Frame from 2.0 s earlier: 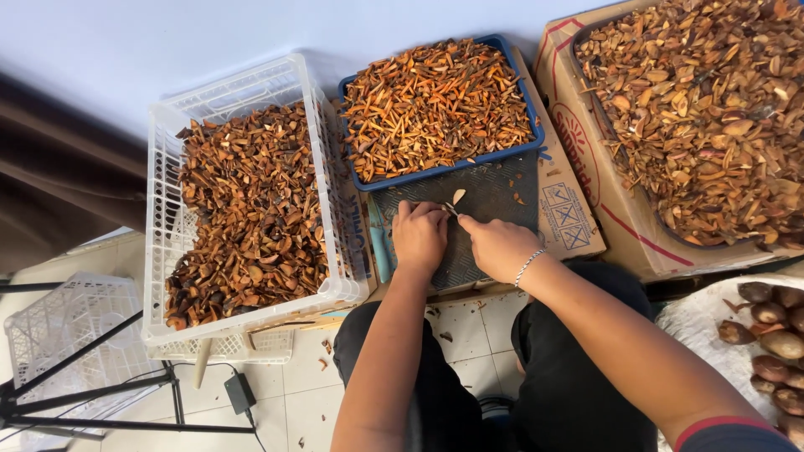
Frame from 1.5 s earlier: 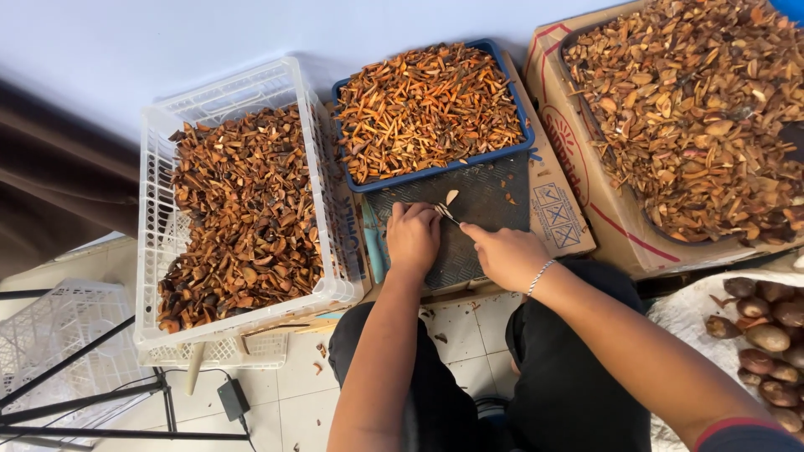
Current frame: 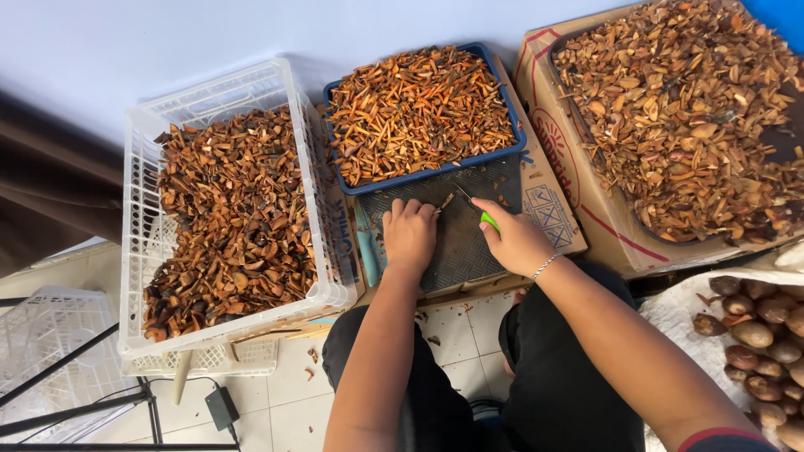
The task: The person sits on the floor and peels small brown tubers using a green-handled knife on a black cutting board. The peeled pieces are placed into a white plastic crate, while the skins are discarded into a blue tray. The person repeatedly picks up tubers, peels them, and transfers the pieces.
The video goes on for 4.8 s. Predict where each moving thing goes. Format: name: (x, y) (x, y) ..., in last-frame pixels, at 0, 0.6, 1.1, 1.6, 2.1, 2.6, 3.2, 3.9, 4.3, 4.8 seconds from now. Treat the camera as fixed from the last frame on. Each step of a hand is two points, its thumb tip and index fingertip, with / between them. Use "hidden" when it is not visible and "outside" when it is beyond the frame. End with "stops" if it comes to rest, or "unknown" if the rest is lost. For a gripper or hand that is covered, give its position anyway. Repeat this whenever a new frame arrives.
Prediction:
green-handled knife: (480, 211) (482, 212) (470, 220) (470, 216) (465, 222) (465, 224) (463, 226) stops
small tuber sliver: (436, 211) (401, 202) hidden hidden hidden hidden (405, 202) stops
left hand: (436, 217)/(430, 215) (400, 210)/(399, 207) (427, 217)/(431, 209) (434, 222)/(435, 208) (438, 218)/(436, 217) (438, 217)/(434, 218) (438, 221)/(438, 219) stops
right hand: (486, 227)/(476, 206) (489, 227)/(478, 207) (482, 233)/(470, 215) (482, 230)/(468, 209) (480, 237)/(465, 217) (478, 239)/(464, 219) stops

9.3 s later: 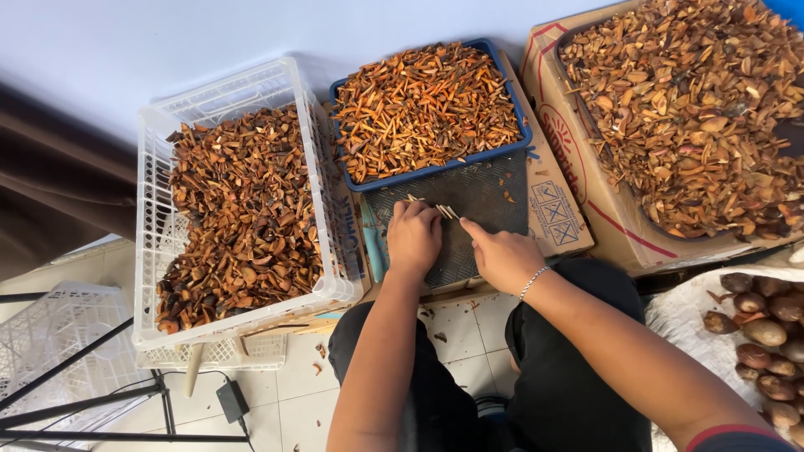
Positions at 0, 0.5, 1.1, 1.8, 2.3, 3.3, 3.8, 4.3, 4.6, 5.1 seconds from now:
green-handled knife: (461, 222) (456, 224) (456, 227) (484, 215) stops
pale tuber slice: (443, 211) (440, 214) (433, 218) (424, 216) (423, 214) (423, 215) (419, 212) (415, 130) (427, 130) (427, 130)
left hand: (436, 222)/(437, 218) (419, 225)/(430, 208) (415, 222)/(413, 204) (439, 215)/(415, 196) (427, 222)/(413, 198) (416, 225)/(415, 211) (417, 216)/(423, 210) (423, 131)/(426, 122) (418, 110)/(415, 109) (401, 234)/(399, 230)
right hand: (482, 243)/(467, 225) (478, 244)/(459, 222) (477, 250)/(458, 223) (490, 232)/(491, 214) (489, 232)/(491, 217) (494, 234)/(490, 226) (497, 234)/(492, 227) (499, 223)/(497, 214) (500, 217)/(500, 211) (502, 220)/(505, 217)

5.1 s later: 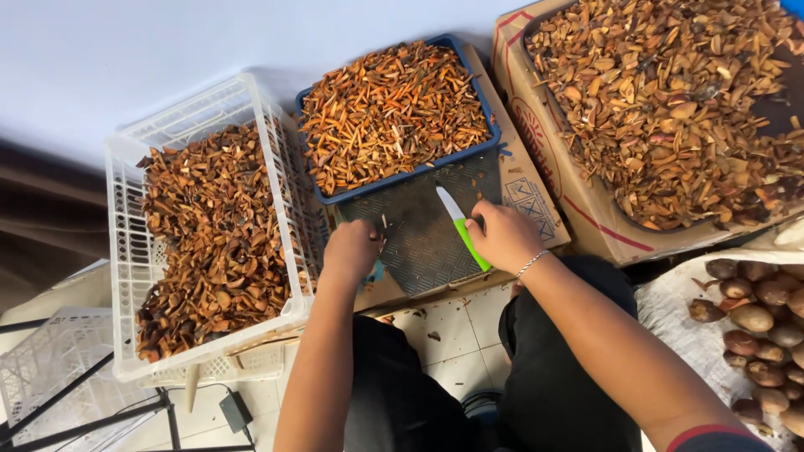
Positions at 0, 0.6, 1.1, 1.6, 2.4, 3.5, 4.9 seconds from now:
left hand: (375, 245)/(373, 241) (376, 239)/(378, 235) (381, 219)/(381, 218) (396, 225)/(397, 220) (396, 227)/(395, 220) (367, 195)/(362, 175) (423, 236)/(426, 221)
right hand: (474, 226)/(477, 221) (474, 229)/(479, 225) (472, 232)/(477, 227) (472, 233)/(477, 227) (471, 233)/(475, 227) (499, 204)/(501, 193) (434, 232)/(428, 231)

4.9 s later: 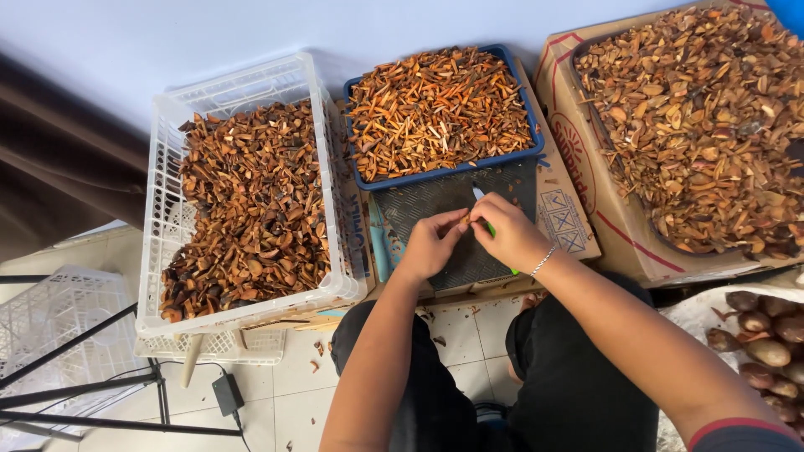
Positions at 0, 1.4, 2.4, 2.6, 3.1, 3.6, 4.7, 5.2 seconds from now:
green-handled knife: (491, 227) (481, 224) (477, 233) (478, 232) (478, 234) (475, 232) (474, 225) (473, 223)
brown tuber chunk: (467, 217) (452, 215) stops
left hand: (463, 228)/(467, 214) (453, 218)/(448, 210) stops
right hand: (477, 224)/(473, 222) (488, 236)/(490, 236) (486, 242)/(493, 242) (486, 241)/(493, 241) (485, 243)/(493, 244) (486, 245)/(490, 234) (484, 233)/(488, 231) (483, 230)/(487, 229)

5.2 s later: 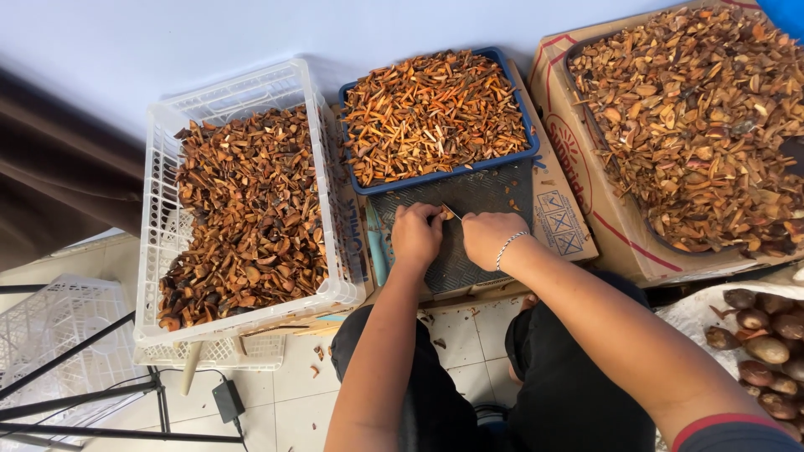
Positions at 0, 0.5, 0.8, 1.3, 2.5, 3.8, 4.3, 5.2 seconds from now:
green-handled knife: (467, 226) (469, 229) (468, 228) (465, 225) (482, 234) (474, 232) stops
right hand: (476, 234)/(481, 232) (481, 240)/(486, 237) (476, 240)/(484, 235) (475, 232)/(480, 232) (487, 247)/(497, 246) (484, 240)/(490, 242) stops

